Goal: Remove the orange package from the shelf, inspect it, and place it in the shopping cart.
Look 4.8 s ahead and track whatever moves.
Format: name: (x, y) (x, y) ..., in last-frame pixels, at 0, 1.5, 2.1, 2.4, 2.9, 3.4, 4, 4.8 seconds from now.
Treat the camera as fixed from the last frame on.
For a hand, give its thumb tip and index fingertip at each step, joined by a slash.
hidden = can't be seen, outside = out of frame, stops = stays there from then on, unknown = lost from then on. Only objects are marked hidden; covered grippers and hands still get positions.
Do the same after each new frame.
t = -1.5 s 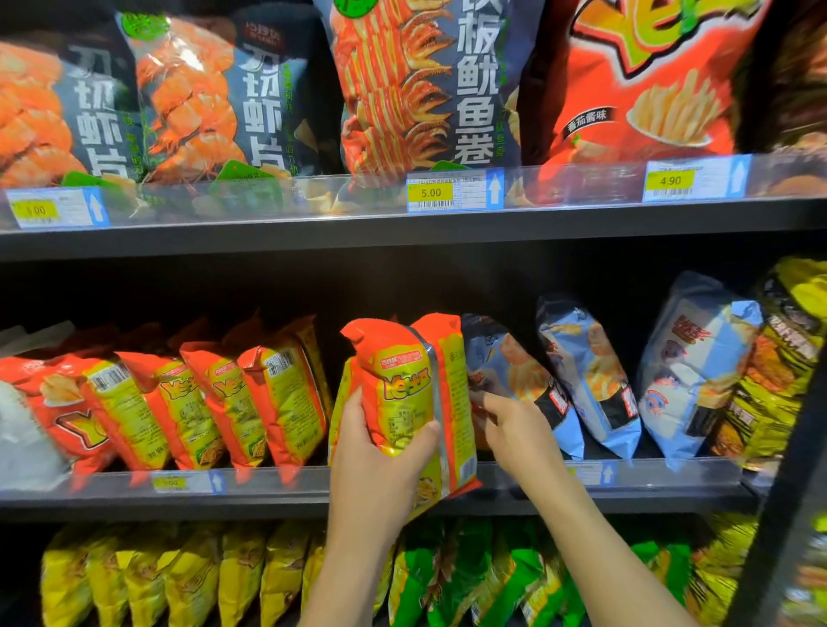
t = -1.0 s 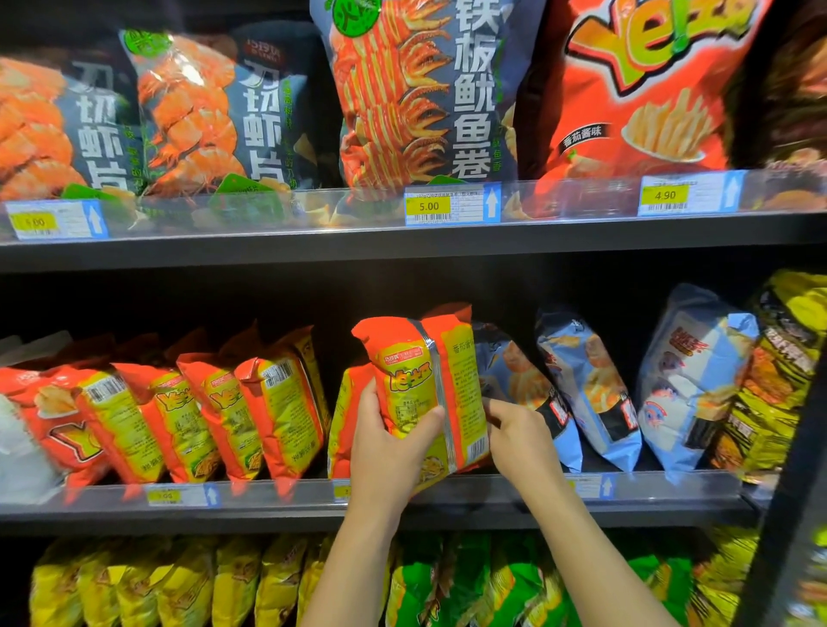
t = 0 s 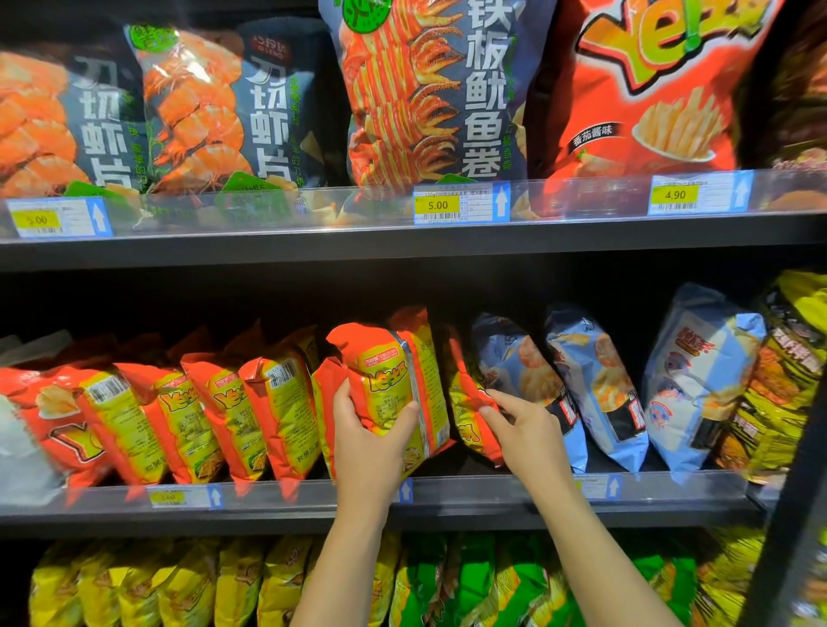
orange and yellow snack bag: (390, 390) (393, 390) (380, 400) (357, 402) (357, 402) (357, 402) (357, 402) hidden
orange and yellow snack bag: (470, 401) (463, 401) (447, 376) (436, 402) (432, 427) (412, 450) (458, 549) outside
left hand: (414, 398)/(366, 371) (415, 423)/(355, 377) (388, 396)/(356, 376) (398, 409)/(380, 387) (423, 436)/(404, 420) (373, 428)/(388, 415) (437, 530)/(434, 506) outside
right hand: (486, 402)/(485, 385) (478, 408)/(479, 388) (477, 401)/(474, 372) (488, 428)/(467, 406) (451, 428)/(448, 410) (440, 433)/(433, 422) (498, 557)/(483, 532) outside

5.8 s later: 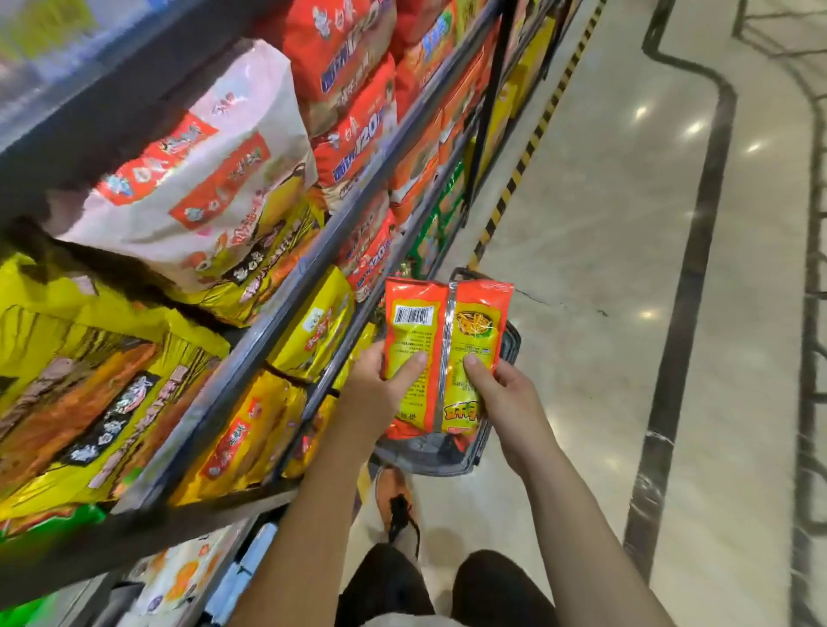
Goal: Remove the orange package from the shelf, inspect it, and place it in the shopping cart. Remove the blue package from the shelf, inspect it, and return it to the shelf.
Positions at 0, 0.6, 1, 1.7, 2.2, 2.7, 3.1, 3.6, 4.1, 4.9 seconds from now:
orange and yellow snack bag: (443, 358) (431, 382) (419, 405) (420, 408) (419, 414) (419, 414) (419, 414) hidden hidden hidden
left hand: (421, 357)/(418, 357) (418, 379)/(407, 373) (408, 401)/(396, 398) (411, 403)/(404, 401) (416, 401)/(402, 390) (389, 447)/(357, 440) outside unknown
right hand: (466, 357)/(457, 358) (440, 380)/(439, 387) (426, 402)/(426, 408) (429, 406)/(436, 418) (437, 401)/(452, 390) (414, 422)/(430, 385) outside/(219, 525) unknown

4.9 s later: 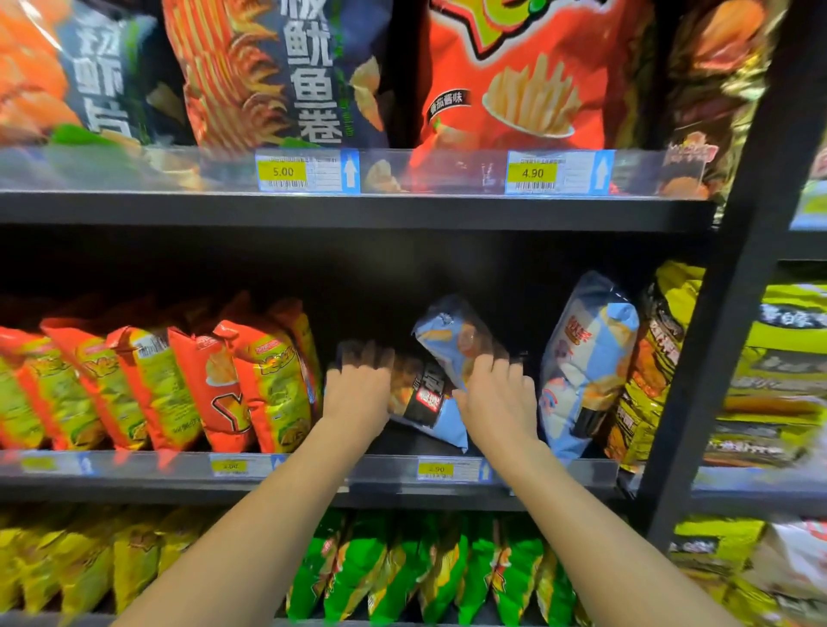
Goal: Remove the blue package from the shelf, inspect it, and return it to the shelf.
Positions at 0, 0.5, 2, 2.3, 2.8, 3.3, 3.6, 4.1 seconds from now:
light blue shrimp stick bag: (411, 392) (403, 383) (246, 379) (262, 417) (314, 448) (290, 485) (293, 479) (236, 494)
light blue shrimp stick bag: (463, 352) (463, 355) (480, 420) stops
left hand: (381, 406)/(375, 375) (375, 366)/(390, 331) (184, 357)/(222, 284) (240, 370)/(294, 300) (185, 360)/(164, 305) (275, 451)/(272, 432) (237, 434)/(252, 419) (152, 414)/(231, 416)
right hand: (451, 402)/(480, 385) (471, 397)/(488, 376) (338, 404)/(374, 334) (239, 488)/(303, 344) (306, 475)/(341, 420) (298, 459)/(328, 425) (324, 437)/(321, 422) (255, 440)/(288, 436)

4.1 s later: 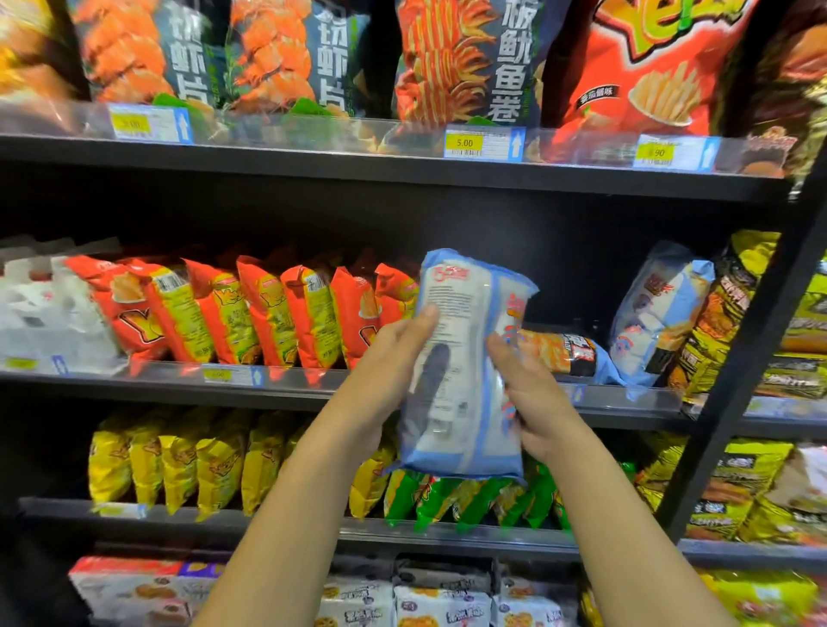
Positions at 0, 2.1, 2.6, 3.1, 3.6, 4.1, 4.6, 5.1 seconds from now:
light blue shrimp stick bag: (465, 365) (462, 355) (474, 359) (415, 358) (448, 357) (455, 332) (456, 311) (464, 308)
light blue shrimp stick bag: (563, 356) (563, 356) (563, 356) (563, 356) (563, 356) (563, 356) (540, 351) (544, 349)
right hand: (477, 329)/(461, 343) (511, 306)/(498, 328) (471, 324)/(474, 317) (491, 334)/(480, 317) (485, 344)/(463, 349) (517, 340)/(504, 324) (515, 360)/(520, 314) (530, 354)/(527, 317)

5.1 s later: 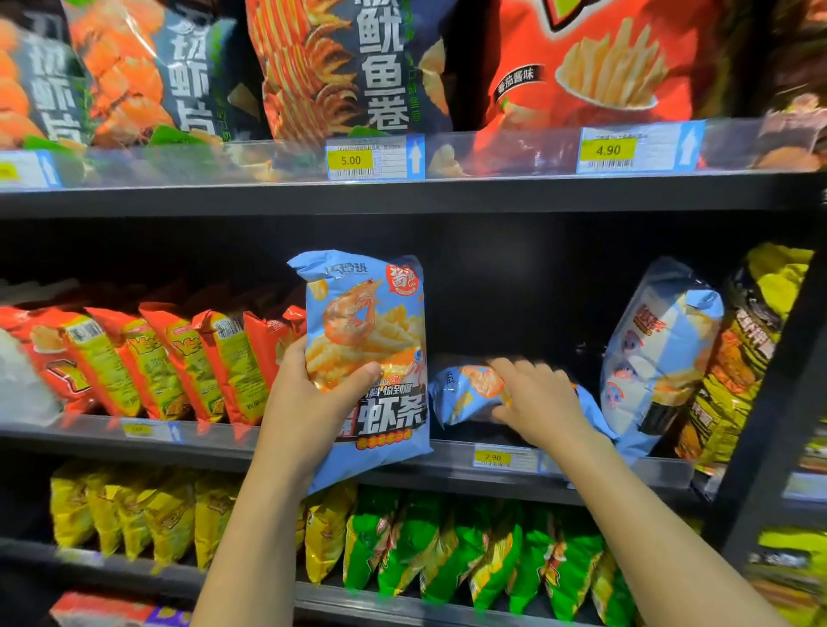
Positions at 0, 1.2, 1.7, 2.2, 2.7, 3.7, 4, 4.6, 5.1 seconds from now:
light blue shrimp stick bag: (367, 366) (405, 320) (407, 335) (399, 344) (396, 333) (393, 350) stops
light blue shrimp stick bag: (510, 398) (525, 361) (520, 363) (516, 363) (525, 338) (496, 433) (543, 467) (488, 485) (492, 462)
left hand: (377, 363)/(342, 334) (417, 338)/(370, 330) (421, 359)/(375, 345) (419, 362)/(354, 338) (448, 350)/(414, 329) (473, 431)/(456, 422) (403, 403)/(445, 413) (475, 438)/(476, 433) (470, 438)/(470, 417)
right hand: (490, 406)/(490, 358) (521, 350)/(541, 349) (513, 352)/(530, 344) (511, 349)/(530, 343) (530, 327)/(545, 292) (515, 413)/(521, 403) (594, 465)/(545, 444) (598, 446)/(525, 442) (544, 462)/(525, 436)

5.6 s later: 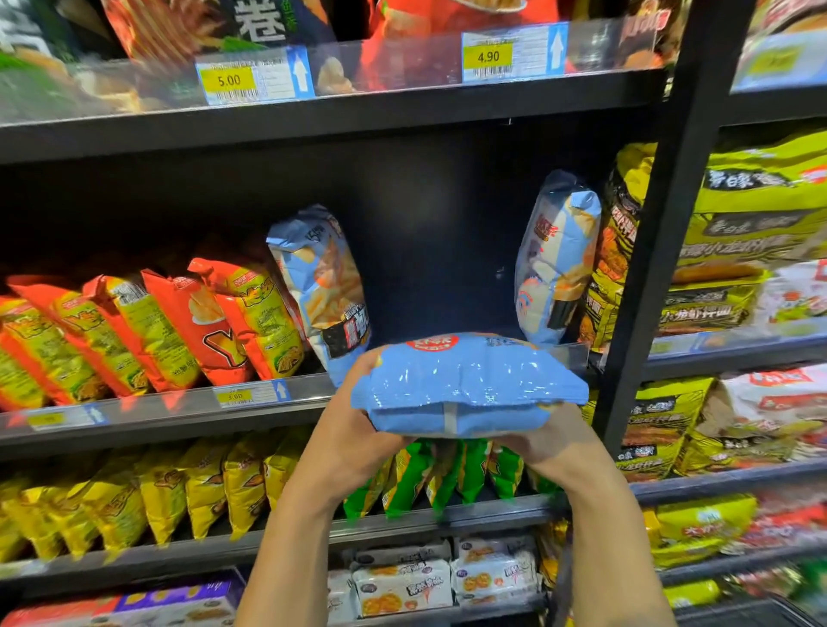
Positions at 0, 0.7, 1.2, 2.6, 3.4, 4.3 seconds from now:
light blue shrimp stick bag: (465, 385) (437, 377) (453, 348) (441, 316) (393, 253) (384, 277)
light blue shrimp stick bag: (557, 261) (557, 261) (557, 261) (557, 261) (557, 261) (539, 241)
left hand: (431, 415)/(407, 365) (394, 324)/(425, 344) (396, 307)/(385, 292) (447, 324)/(428, 290) (414, 256)/(363, 249) (407, 299)/(337, 274)
right hand: (477, 427)/(478, 388) (468, 337)/(442, 343) (459, 338)/(463, 317) (486, 310)/(478, 299) (477, 298)/(513, 262) (512, 272)/(585, 238)

